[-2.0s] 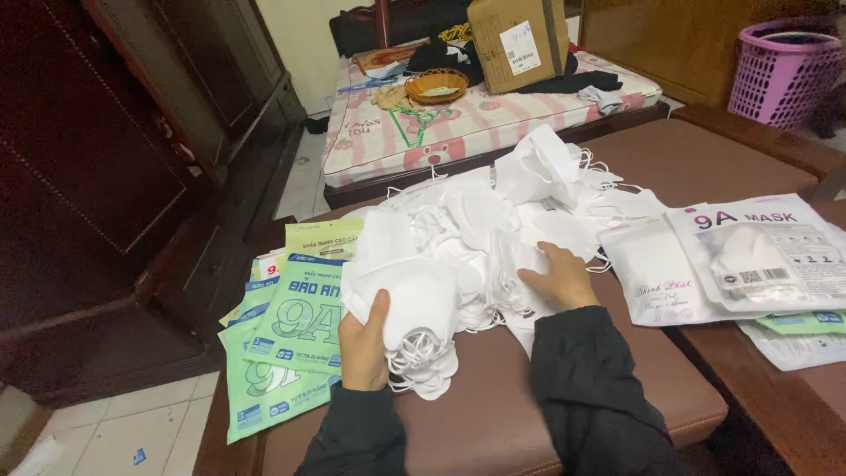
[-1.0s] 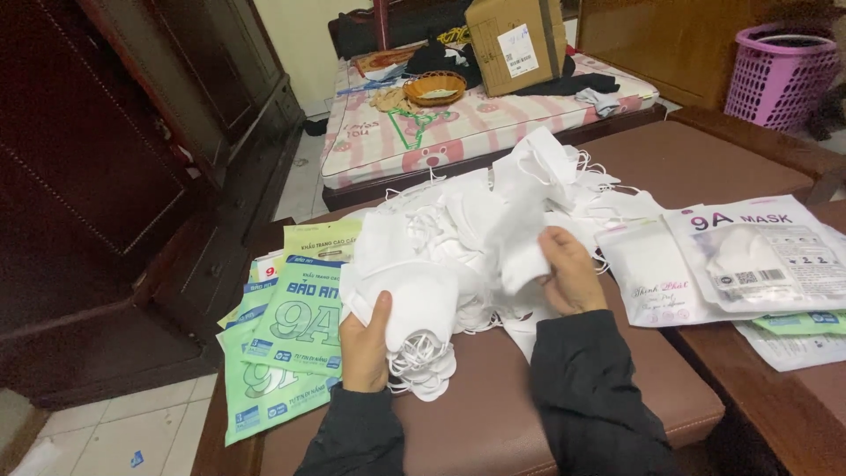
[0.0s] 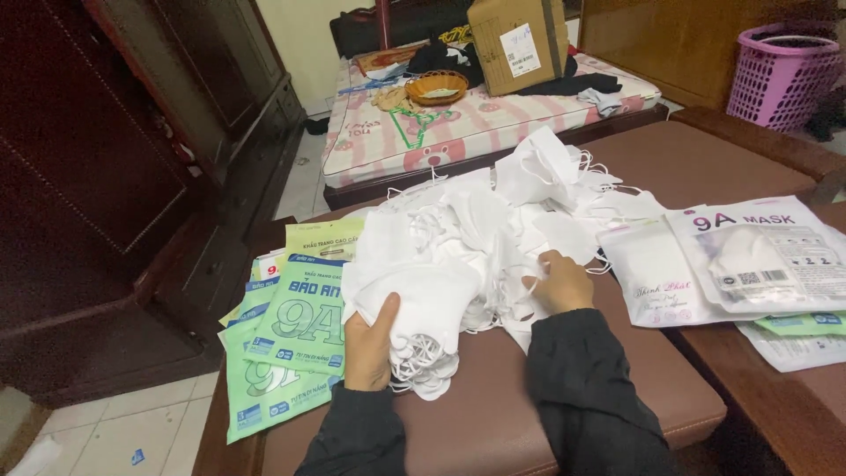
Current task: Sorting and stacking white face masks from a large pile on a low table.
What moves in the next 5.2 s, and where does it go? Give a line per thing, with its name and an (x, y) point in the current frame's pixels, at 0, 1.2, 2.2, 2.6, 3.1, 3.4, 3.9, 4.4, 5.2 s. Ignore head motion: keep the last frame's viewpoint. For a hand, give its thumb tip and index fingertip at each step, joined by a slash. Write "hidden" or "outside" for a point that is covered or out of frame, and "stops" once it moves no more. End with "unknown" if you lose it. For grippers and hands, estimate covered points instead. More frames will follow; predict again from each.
stack of white face masks: (416, 317) (417, 318) (415, 319) (413, 319) (406, 312) (404, 311) (400, 304) (396, 300) (412, 315)
white face mask: (518, 284) (516, 284) (421, 292) (410, 295) (402, 290) (397, 289) (394, 280) (385, 281) hidden
white face mask: hidden hidden hidden hidden (512, 285) (511, 285) (508, 284) (518, 261) (503, 275)
left hand: (395, 297)/(392, 291) (396, 297)/(393, 291) (386, 291)/(380, 284) (409, 299)/(391, 286) (387, 293)/(366, 283) (381, 294)/(356, 282) (376, 294)/(353, 277) (362, 300)/(360, 288) (394, 302)/(397, 296)
right hand: (528, 282)/(545, 263) (524, 287)/(535, 274) (467, 268)/(467, 261) (448, 281)/(448, 276) (522, 280)/(536, 267) (517, 286)/(534, 268) (516, 292)/(529, 278) (538, 245)/(540, 236) (497, 262)/(498, 254)

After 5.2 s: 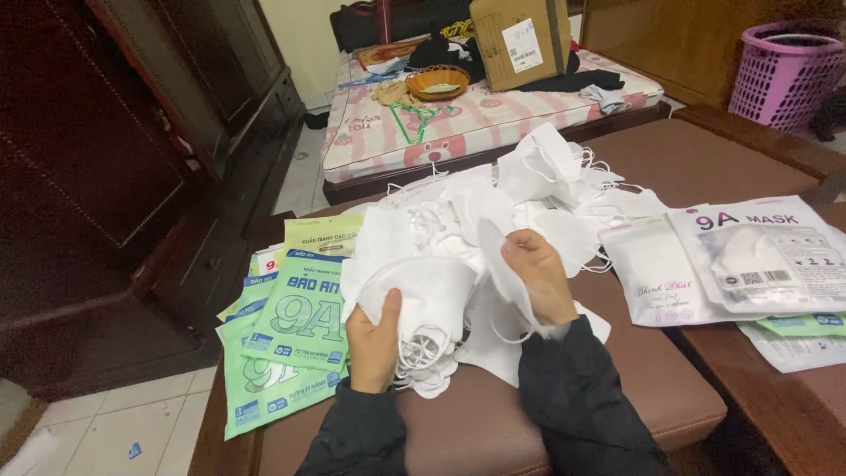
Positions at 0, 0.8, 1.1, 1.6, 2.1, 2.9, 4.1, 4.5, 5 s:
stack of white face masks: (412, 311) (410, 307) (409, 310) (431, 337) (433, 336) (416, 307) (426, 328) (435, 336) (423, 313)
white face mask: (505, 271) (410, 288) (409, 290) hidden hidden hidden hidden hidden hidden
white face mask: (492, 341) (492, 341) (497, 323) (461, 331) (442, 322) (416, 289) hidden hidden hidden
white face mask: hidden hidden hidden hidden hidden (526, 291) (456, 301) (442, 317) (425, 292)
left hand: (395, 298)/(397, 291) (382, 292)/(319, 272) (385, 296)/(348, 265) (426, 318)/(435, 313) (423, 312)/(412, 291) (388, 292)/(387, 289) (404, 299)/(408, 299) (422, 305)/(420, 306) (387, 295)/(387, 293)
right hand: (499, 258)/(500, 251) (503, 314)/(514, 282) (507, 298)/(507, 291) (458, 306)/(460, 291) (442, 299)/(447, 263) (526, 275)/(529, 252) (484, 268)/(488, 260) (454, 281)/(455, 279) (489, 280)/(513, 253)

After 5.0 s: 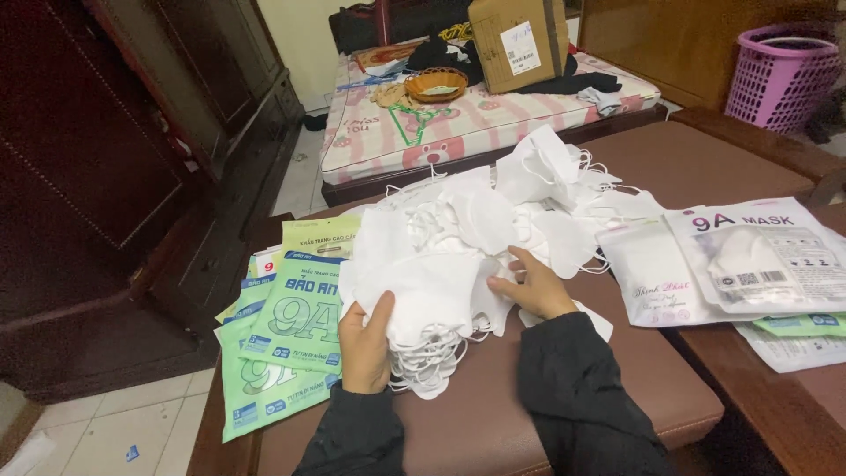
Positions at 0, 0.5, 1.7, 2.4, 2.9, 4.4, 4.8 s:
stack of white face masks: (423, 312) (422, 309) (414, 306) (475, 337) (484, 352) stops
white face mask: (494, 291) (507, 273) (415, 281) hidden hidden hidden hidden
white face mask: hidden hidden (541, 340) (546, 336) (546, 344) (482, 337) (475, 337)
white face mask: (592, 323) (592, 323) (592, 323) (592, 323) (592, 323) (594, 366) (598, 338)
left hand: (388, 294)/(387, 292) (387, 294)/(385, 290) (376, 295)/(370, 285) (442, 329)/(439, 315) (450, 353)/(446, 339) (465, 335)/(455, 328) (458, 337)/(450, 333)
right hand: (489, 279)/(514, 253) (542, 235)/(542, 235) (560, 256)/(559, 259) (571, 354)/(559, 341) (573, 379)/(556, 338) (552, 356)/(538, 313) (569, 316)/(565, 303)

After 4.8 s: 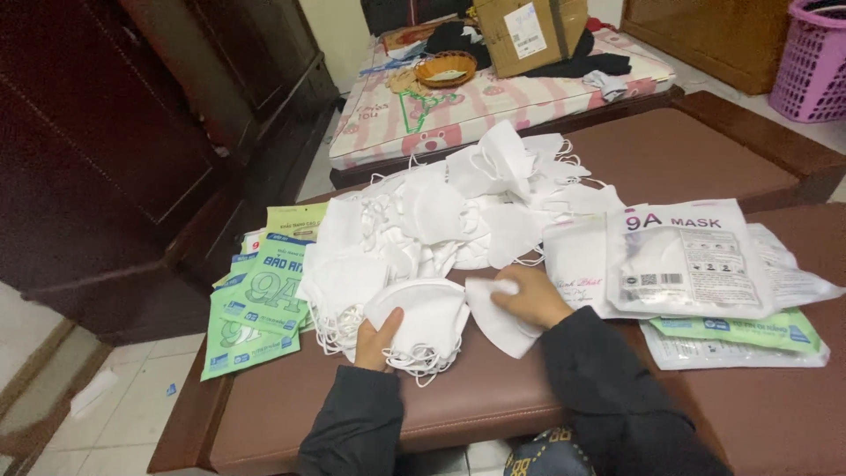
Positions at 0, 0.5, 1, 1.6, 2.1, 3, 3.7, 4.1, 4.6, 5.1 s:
stack of white face masks: (420, 324) (433, 310) (455, 297) (468, 310) (446, 310) (460, 300) (478, 307) (478, 296) (462, 301) (451, 299)
white face mask: (502, 315) (481, 335) (512, 349) (473, 294) hidden hidden hidden hidden hidden hidden
white face mask: hidden hidden hidden hidden hidden (502, 273) (522, 256) (481, 281) (457, 286) hidden
white face mask: hidden hidden hidden hidden hidden hidden hidden hidden (509, 288) (507, 246)
left hand: (398, 309)/(397, 306) (422, 302)/(413, 298) (437, 286)/(425, 282) (458, 297)/(449, 291) (449, 298)/(439, 293) (445, 290)/(434, 288) (467, 291)/(453, 288) (447, 291)/(437, 271) (444, 289)/(430, 288) (441, 302)/(435, 301)
right hand: (495, 296)/(497, 284) (490, 278)/(493, 276) (513, 329)/(512, 320) (497, 284)/(499, 286) (440, 250)/(438, 228) (501, 299)/(500, 296) (560, 250)/(561, 245) (521, 270)/(526, 268) (506, 327)/(505, 282) (536, 256)/(537, 247)

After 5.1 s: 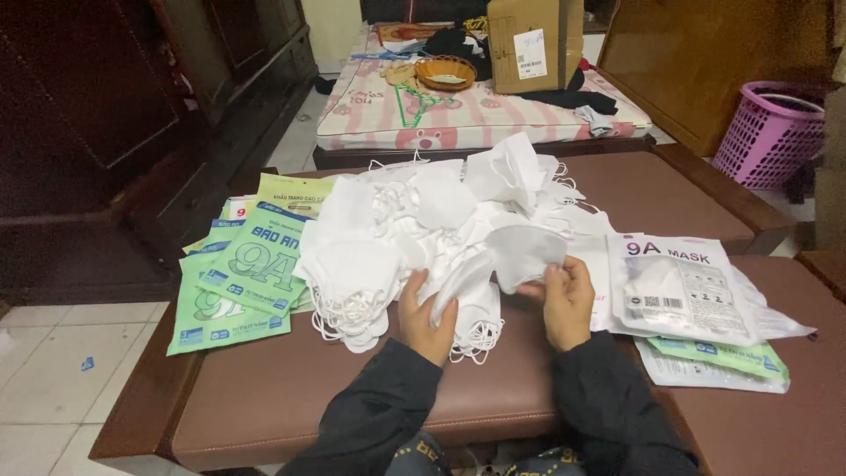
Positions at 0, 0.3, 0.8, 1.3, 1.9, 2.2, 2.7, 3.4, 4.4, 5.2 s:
stack of white face masks: (463, 297) (461, 304) (462, 302) (459, 306) (463, 308) (456, 305) (445, 290) (469, 288) (452, 280) (449, 280)
white face mask: (524, 254) (509, 270) (462, 285) (456, 288) hidden hidden hidden hidden hidden hidden
white face mask: hidden hidden hidden (504, 300) (468, 291) (457, 287) (446, 272) hidden hidden hidden
white face mask: hidden hidden hidden hidden hidden hidden (491, 299) (480, 269) (452, 267) hidden
left hand: (453, 298)/(446, 298) (442, 292)/(431, 291) (439, 271)/(436, 283) (449, 296)/(428, 287) (437, 286)/(428, 287) (445, 295)/(422, 281) (436, 282)/(425, 269) (438, 267)/(442, 259) (442, 286)/(428, 266) (451, 287)/(426, 265)
right hand: (552, 267)/(552, 259) (519, 286)/(516, 272) (491, 298)/(489, 292) (498, 307)/(512, 286) (502, 287)/(505, 285) (510, 286)/(511, 282) (493, 315)/(491, 302) (500, 285)/(500, 277) (515, 287)/(527, 270) (507, 269)/(509, 265)

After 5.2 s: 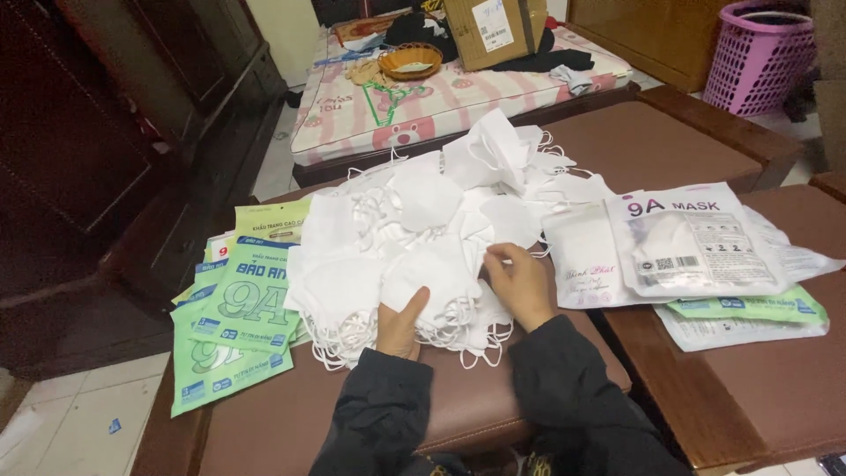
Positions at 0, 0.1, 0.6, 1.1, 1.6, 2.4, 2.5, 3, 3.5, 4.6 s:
stack of white face masks: (428, 284) (428, 286) (430, 287) (430, 289) (440, 295) (435, 293) (434, 293) (447, 301) stops
white face mask: (509, 222) (509, 222) (512, 230) (528, 233) (440, 281) hidden hidden hidden hidden hidden
white face mask: hidden hidden hidden (487, 302) (486, 292) (500, 268) (512, 255) (450, 281) (448, 280) hidden
white face mask: hidden hidden hidden hidden hidden hidden hidden hidden (487, 299) (441, 278)
left hand: (430, 291)/(403, 272) (429, 291)/(401, 272) (430, 289)/(403, 271) (432, 287)/(403, 273) (433, 292)/(405, 275) (423, 291)/(401, 274) (425, 291)/(400, 274) (433, 292)/(411, 272) (428, 290)/(408, 266) (433, 290)/(432, 292)
right hand: (485, 260)/(487, 255) (481, 283)/(484, 269) (512, 258)/(514, 257) (563, 238)/(566, 237) (494, 260)/(495, 261) (522, 265)/(524, 255) (540, 249)/(547, 240) (475, 278)/(484, 265) (487, 290)/(498, 272) (480, 270)/(482, 267)

